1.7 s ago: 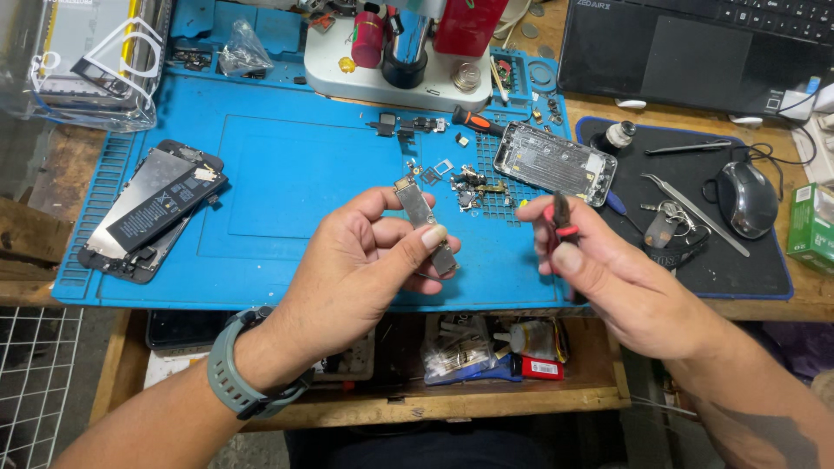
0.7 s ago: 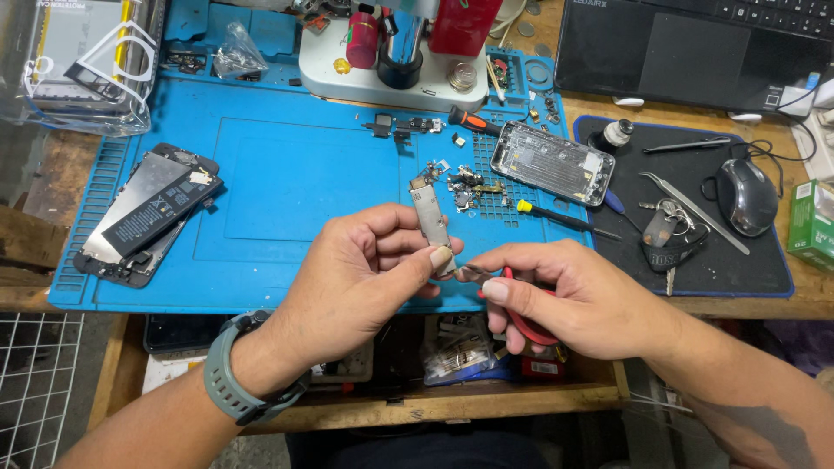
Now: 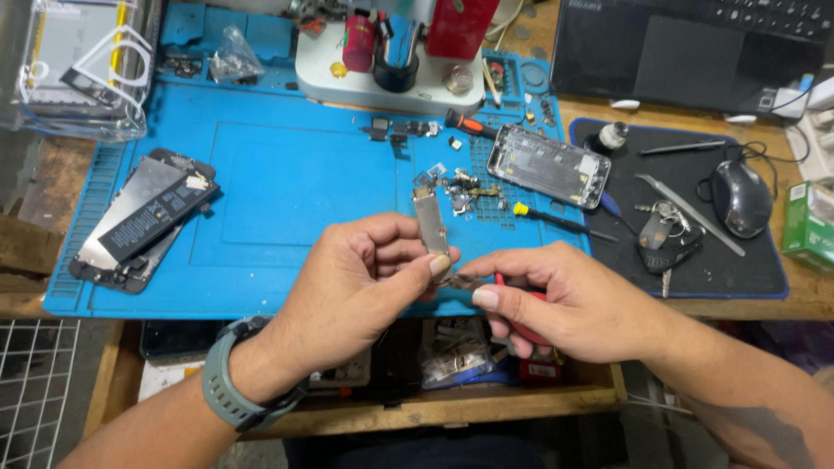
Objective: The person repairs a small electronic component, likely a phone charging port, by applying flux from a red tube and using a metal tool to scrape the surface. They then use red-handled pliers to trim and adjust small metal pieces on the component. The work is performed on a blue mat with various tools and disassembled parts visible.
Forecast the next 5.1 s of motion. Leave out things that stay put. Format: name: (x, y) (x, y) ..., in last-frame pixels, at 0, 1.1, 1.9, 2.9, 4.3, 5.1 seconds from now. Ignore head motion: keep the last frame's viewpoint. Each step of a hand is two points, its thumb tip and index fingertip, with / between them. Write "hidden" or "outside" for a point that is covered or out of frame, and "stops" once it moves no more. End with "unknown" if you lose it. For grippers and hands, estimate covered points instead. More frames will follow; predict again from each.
narrow phone logic board with metal shield: (431, 231) (441, 235) (412, 212) (432, 268) (435, 278) (433, 278)
red-handled cutting pliers: (509, 302) (512, 299) (536, 302) (540, 284) (467, 327) (472, 317)
left hand: (438, 262)/(453, 248) (448, 264)/(459, 258) (414, 239)/(418, 214) (429, 289)/(441, 238) (443, 331)/(438, 261) (443, 329)/(437, 262)
right hand: (483, 296)/(452, 285) (479, 300)/(451, 280) (509, 299)/(482, 276) (514, 299)/(546, 255) (466, 329)/(456, 293) (487, 318)/(453, 290)

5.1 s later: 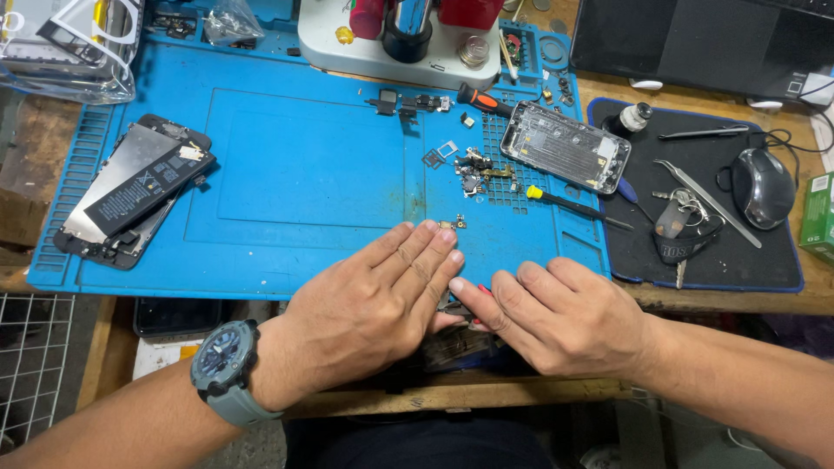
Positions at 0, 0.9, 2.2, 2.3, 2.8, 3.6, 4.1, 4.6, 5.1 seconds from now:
narrow phone logic board with metal shield: (444, 264) (448, 266) (473, 273) (471, 275) (467, 276) (469, 281) (484, 275) (478, 274) (480, 281)
red-handled cutting pliers: (483, 306) (569, 300) (528, 350) (524, 354) (515, 357) (513, 358) (541, 318) (530, 332) (531, 329)
left hand: (453, 318)/(449, 248) (426, 302)/(454, 253) (467, 296)/(476, 257) (467, 297)/(477, 258) (462, 291)/(467, 270) (463, 299)/(471, 274) (477, 299)/(491, 261) (471, 293)/(491, 265) (466, 293)/(490, 264)
right hand: (498, 307)/(465, 278) (558, 304)/(545, 251) (547, 333)/(499, 323) (541, 332)/(495, 323) (530, 335)/(485, 327) (527, 336)/(483, 330) (539, 324)/(505, 292) (533, 320)/(486, 290) (531, 311)/(484, 287)

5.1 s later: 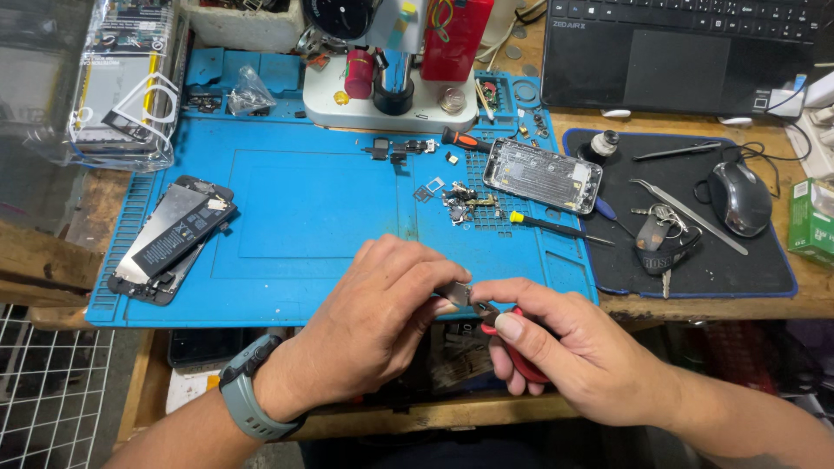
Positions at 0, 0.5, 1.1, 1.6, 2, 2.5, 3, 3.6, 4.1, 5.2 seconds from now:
red-handled cutting pliers: (512, 339) (511, 330) (502, 323) (500, 325) (501, 328) (499, 327) (489, 319) (489, 318) (493, 328) (499, 331)
left hand: (444, 307)/(460, 278) (447, 301)/(446, 271) (444, 300)/(438, 288) (445, 301)/(435, 291) (444, 301)/(436, 294) (441, 307)/(439, 293) (435, 315)/(442, 292) (434, 318)/(442, 294) (450, 322)/(453, 311) (450, 311)/(455, 294)
right hand: (509, 322)/(468, 304) (507, 313)/(465, 297) (490, 306)/(450, 288) (489, 304)/(449, 291) (490, 308)/(450, 294) (486, 307)/(449, 293) (478, 310)/(446, 297) (475, 316)/(452, 297) (486, 327)/(473, 287) (494, 322)/(461, 292)

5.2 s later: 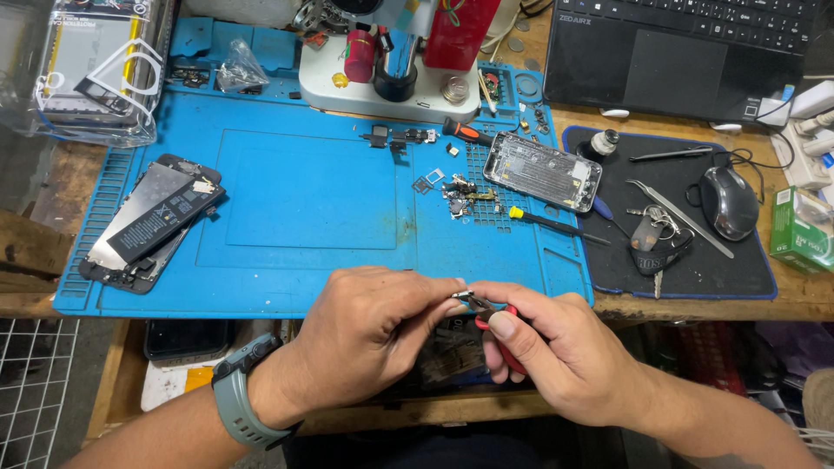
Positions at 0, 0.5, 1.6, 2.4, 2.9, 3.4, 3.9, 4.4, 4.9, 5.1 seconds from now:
narrow phone logic board with metal shield: (460, 294) (464, 297) (466, 305) (467, 311) (469, 308) (430, 287) (438, 280) (434, 251) stops
red-handled cutting pliers: (502, 331) (502, 333) (506, 338) (502, 343) (504, 331) (560, 318) (524, 297) (506, 288) (496, 312) (494, 312)
left hand: (455, 309)/(461, 292) (450, 314)/(461, 295) (458, 318)/(462, 302) (446, 330)/(466, 309) (448, 327)/(462, 299) (429, 300)/(442, 272) (441, 293)/(428, 265) (425, 250)/(431, 249) (428, 248)/(435, 235) (429, 251)/(434, 237)
right hand: (498, 322)/(463, 289) (497, 322)/(459, 290) (501, 327)/(461, 297) (498, 328)/(451, 302) (495, 324)/(454, 294) (523, 322)/(523, 278) (477, 297)/(481, 272) (459, 305)/(467, 304) (488, 279)/(456, 284) (483, 280)/(446, 286)

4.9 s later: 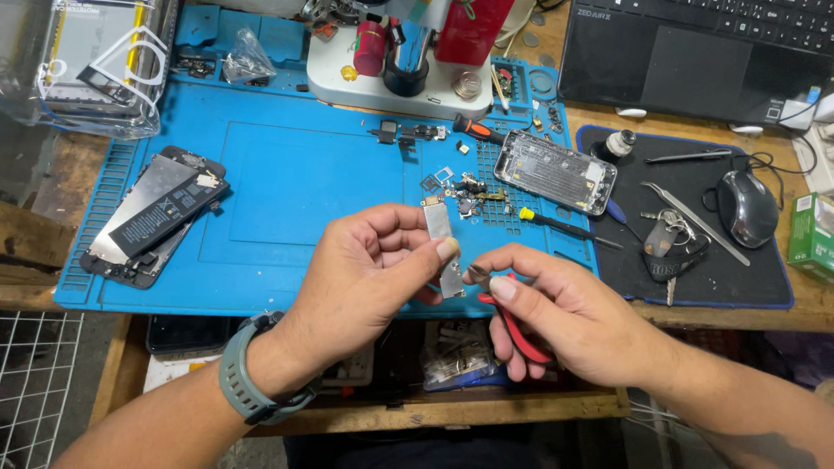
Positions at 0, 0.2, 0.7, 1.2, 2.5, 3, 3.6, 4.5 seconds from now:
narrow phone logic board with metal shield: (443, 248) (443, 250) (445, 254) (446, 254) (449, 259) (459, 264) (465, 296) (460, 284)
red-handled cutting pliers: (509, 314) (508, 314) (511, 318) (509, 317) (509, 316) (517, 329) (595, 324) (498, 327)
left hand: (444, 247)/(450, 235) (445, 250)/(450, 236) (447, 254)/(449, 244) (449, 257)/(446, 246) (455, 264)/(448, 258) (460, 272)/(462, 257) (462, 301)/(457, 288) (434, 337)/(439, 316)
right hand: (503, 281)/(469, 284) (498, 282)/(459, 286) (496, 284)/(457, 287) (495, 284)/(455, 285) (495, 289)/(455, 288) (503, 293)/(467, 305) (569, 339)/(597, 296) (491, 330)/(495, 289)

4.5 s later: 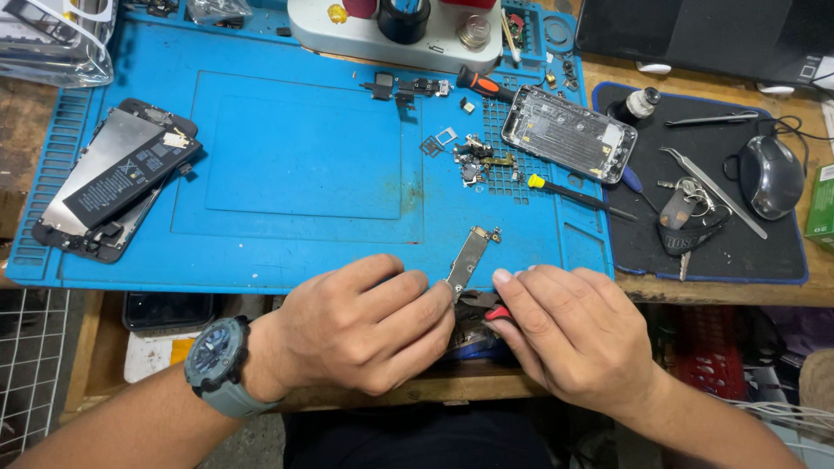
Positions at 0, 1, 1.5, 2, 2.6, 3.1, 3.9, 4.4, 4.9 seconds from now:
red-handled cutting pliers: (503, 311) (499, 302) (514, 290) (505, 297) (500, 299) (509, 295) (540, 267) (507, 288) (517, 300)
right hand: (494, 313)/(502, 271) (491, 303)/(490, 266) (501, 308)/(499, 271) (495, 312)/(510, 284) (489, 303)/(504, 284) (495, 310)/(509, 284) (528, 290)/(537, 259) (496, 304)/(517, 283) (509, 312)/(520, 284)

